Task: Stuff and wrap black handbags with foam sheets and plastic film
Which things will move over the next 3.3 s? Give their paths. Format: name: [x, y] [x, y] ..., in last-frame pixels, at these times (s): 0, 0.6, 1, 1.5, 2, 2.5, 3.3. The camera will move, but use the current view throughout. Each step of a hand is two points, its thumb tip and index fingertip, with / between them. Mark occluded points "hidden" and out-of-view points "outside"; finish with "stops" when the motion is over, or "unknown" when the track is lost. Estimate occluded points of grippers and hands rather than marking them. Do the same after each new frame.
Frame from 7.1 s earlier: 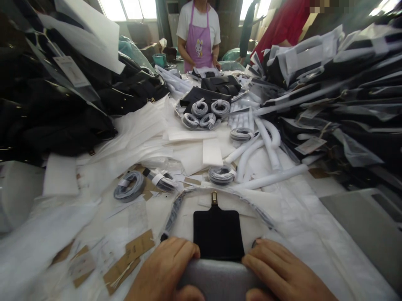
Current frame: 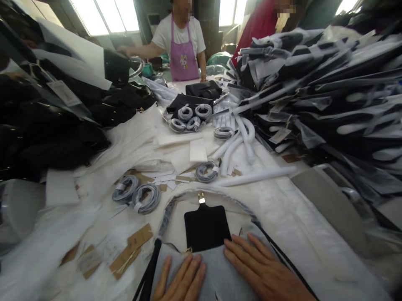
black handbag with foam wrap: [214, 272] outside [216, 292] outside outside outside outside
left hand: outside/[203, 269] outside/[216, 286] outside/[216, 286] outside/[216, 293] outside/[209, 296] outside outside
right hand: [241, 299]/[225, 253] [233, 290]/[221, 258] [195, 211]/[202, 206] outside/[203, 300] outside outside/[210, 294] outside/[211, 295]

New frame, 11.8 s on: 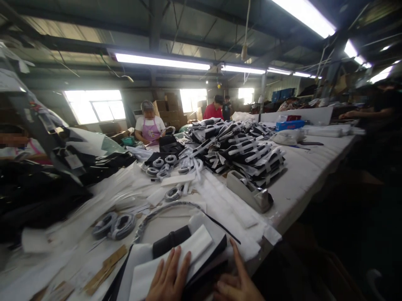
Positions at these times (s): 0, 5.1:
right hand: [220, 276]/[232, 247] [169, 214]/[171, 213]

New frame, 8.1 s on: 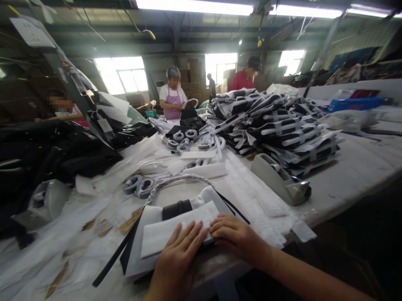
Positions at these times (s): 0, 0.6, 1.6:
small thin translucent wrapping sheet: [210, 234] [221, 272] [225, 282]
left hand: [187, 256]/[208, 229] [200, 245]/[208, 235] [198, 242]/[207, 233]
right hand: [214, 241]/[211, 240] [216, 237]/[213, 242] [230, 284]/[219, 280]

